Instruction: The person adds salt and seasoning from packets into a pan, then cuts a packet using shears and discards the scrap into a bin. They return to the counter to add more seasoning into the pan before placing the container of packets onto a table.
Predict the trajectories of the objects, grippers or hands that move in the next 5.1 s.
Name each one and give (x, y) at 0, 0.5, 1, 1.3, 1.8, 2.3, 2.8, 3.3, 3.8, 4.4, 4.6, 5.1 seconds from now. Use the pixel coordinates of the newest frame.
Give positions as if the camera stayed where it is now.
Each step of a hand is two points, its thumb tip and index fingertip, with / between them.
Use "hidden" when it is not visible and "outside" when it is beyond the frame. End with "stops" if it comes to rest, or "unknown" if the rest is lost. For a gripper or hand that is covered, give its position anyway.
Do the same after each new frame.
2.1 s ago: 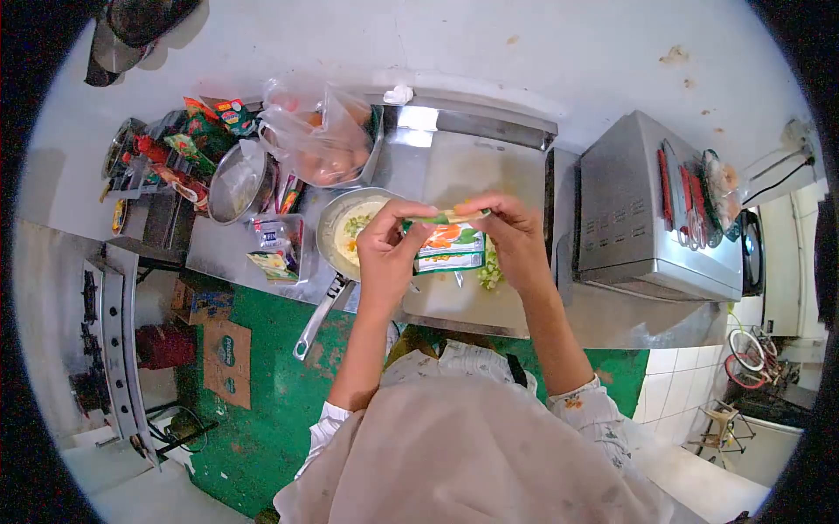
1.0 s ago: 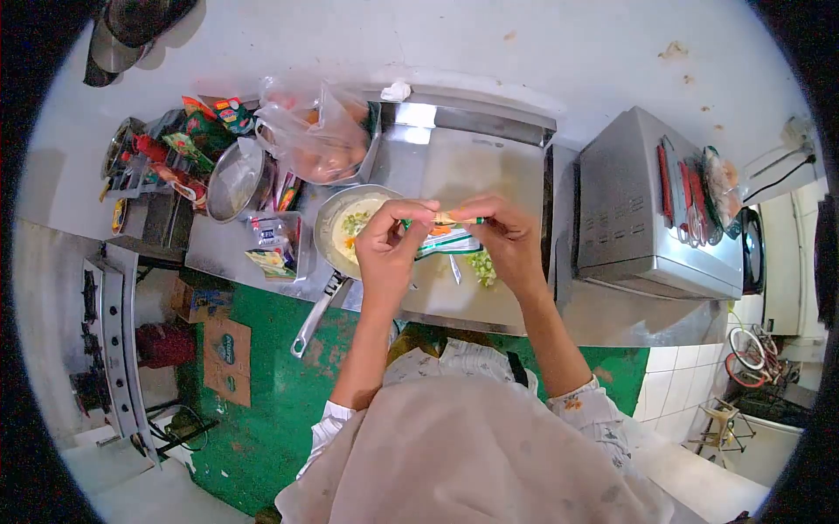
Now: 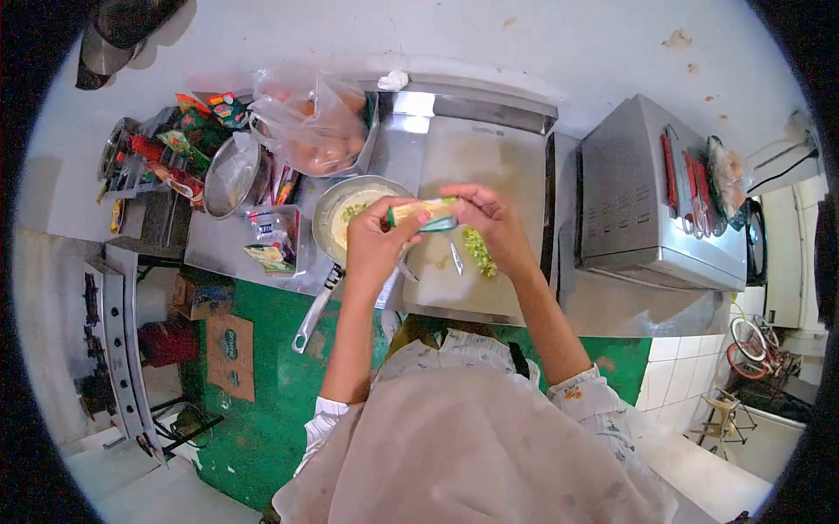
green and yellow seasoning packet: (423, 215) (390, 213) (476, 254) (478, 352) outside outside outside outside outside (237, 487) (232, 449) (195, 341)
left hand: (425, 211)/(419, 202) (390, 210)/(384, 203) (469, 244)/(472, 234) (480, 351)/(486, 342) outside outside outside outside outside (238, 485)/(241, 478) (234, 445)/(235, 437) (207, 331)/(205, 325)
right hand: (450, 206)/(443, 196) (446, 259)/(439, 258) (501, 245)/(501, 239) (498, 351)/(503, 349) outside outside outside outside outside (241, 490)/(239, 490) (234, 448)/(231, 448) (197, 337)/(196, 332)

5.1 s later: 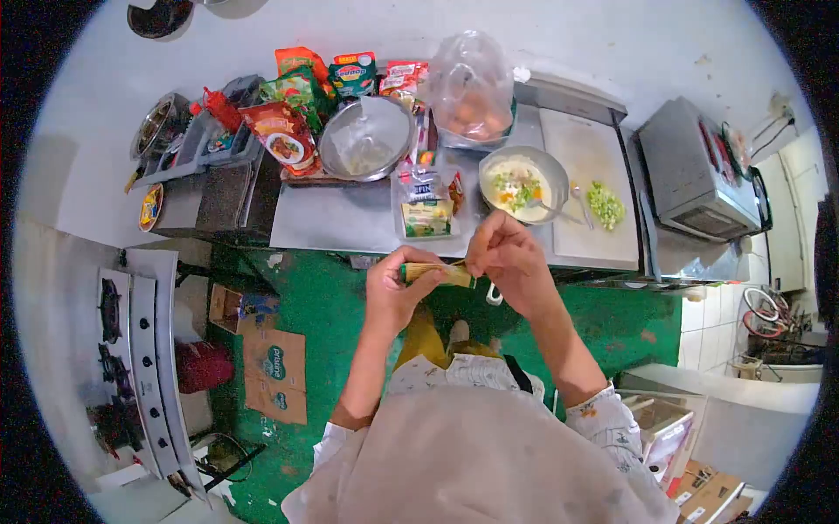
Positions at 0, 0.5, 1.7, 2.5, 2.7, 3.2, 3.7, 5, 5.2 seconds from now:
green and yellow seasoning packet: (438, 275) (404, 188) (402, 169) (429, 162) (419, 156) (417, 134) (423, 156) (433, 219) (430, 220)
left hand: (441, 267)/(435, 261) (405, 180)/(400, 175) (402, 162)/(399, 162) (429, 159)/(427, 155) (407, 148)/(405, 148) (398, 143)/(403, 138) (422, 154)/(418, 151) (423, 193)/(418, 177) (414, 197)/(396, 189)
right hand: (487, 249)/(487, 242) (437, 186)/(440, 168) (482, 161)/(478, 146) (424, 178)/(432, 151) (437, 183)/(442, 187) (475, 174)/(450, 147) (426, 161)/(436, 140) (471, 203)/(475, 196) (467, 218)/(473, 209)

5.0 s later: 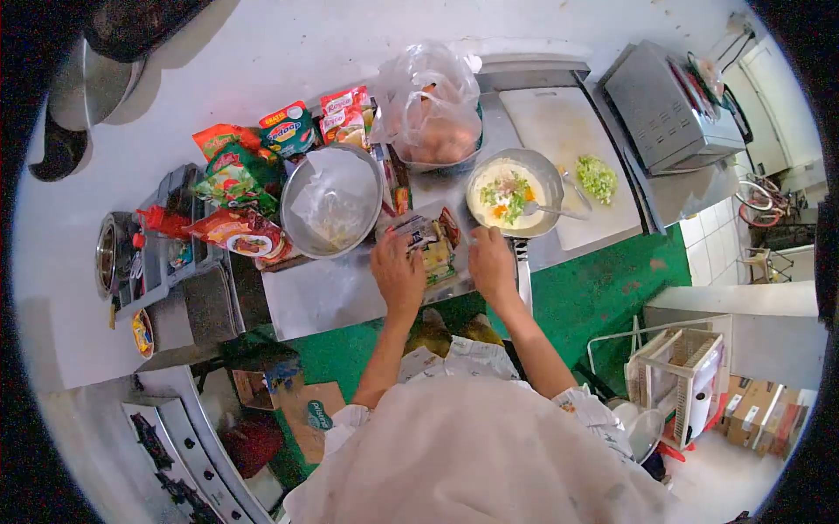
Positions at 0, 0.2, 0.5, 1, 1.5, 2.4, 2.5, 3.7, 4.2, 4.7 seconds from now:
green and yellow seasoning packet: (438, 274) (432, 271) (429, 276) (577, 344) (612, 521) outside outside outside outside (543, 516)
clear plastic container of packets: (426, 249) (424, 252) (431, 253) (605, 334) outside outside outside outside outside (544, 519)
left hand: (417, 248)/(405, 234) (408, 255)/(384, 248) (409, 266)/(397, 253) (551, 310)/(544, 272) (634, 510)/(639, 491) outside outside outside outside outside/(506, 502)
right hand: (471, 242)/(473, 232) (467, 251)/(471, 239) (477, 258)/(477, 255) (607, 375)/(612, 364) outside outside outside outside outside (571, 502)/(572, 489)

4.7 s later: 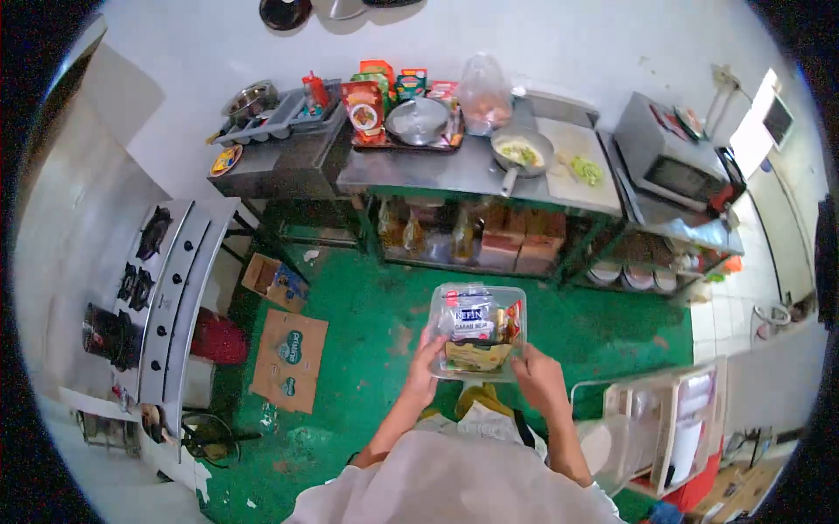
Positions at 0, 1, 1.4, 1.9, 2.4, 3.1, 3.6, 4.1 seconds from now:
green and yellow seasoning packet: (477, 354) (449, 168) (438, 182) (464, 208) (523, 393) outside outside hidden
clear plastic container of packets: (477, 330) (456, 170) (448, 184) (469, 199) (551, 384) outside outside outside
left hand: (441, 335)/(441, 317) (432, 147)/(440, 144) (424, 166)/(429, 160) (452, 188)/(461, 182) (549, 365)/(570, 358) outside outside unknown
right hand: (515, 357)/(519, 344) (473, 174)/(490, 170) (460, 183)/(486, 173) (486, 212)/(515, 203) (531, 419)/(570, 426) outside outside outside

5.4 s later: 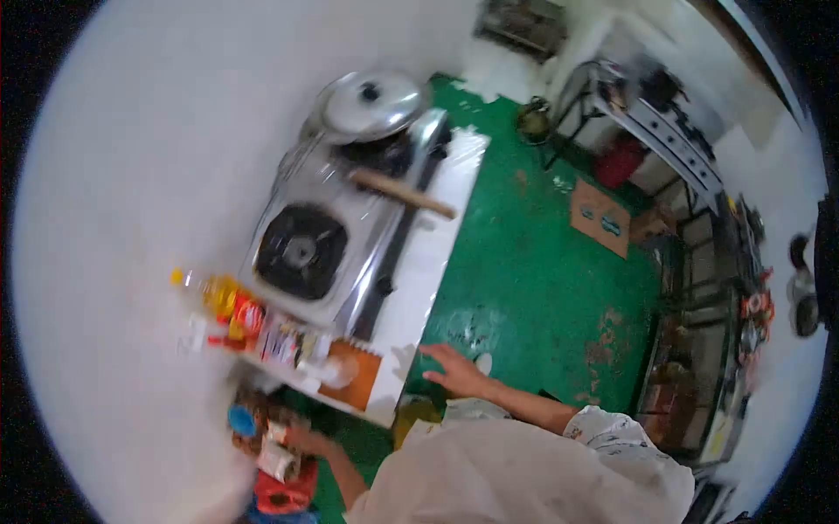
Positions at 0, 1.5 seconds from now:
left hand: (302, 418)/(294, 419) (711, 328)/(707, 329)
right hand: (427, 371)/(423, 343) (684, 392)/(683, 395)

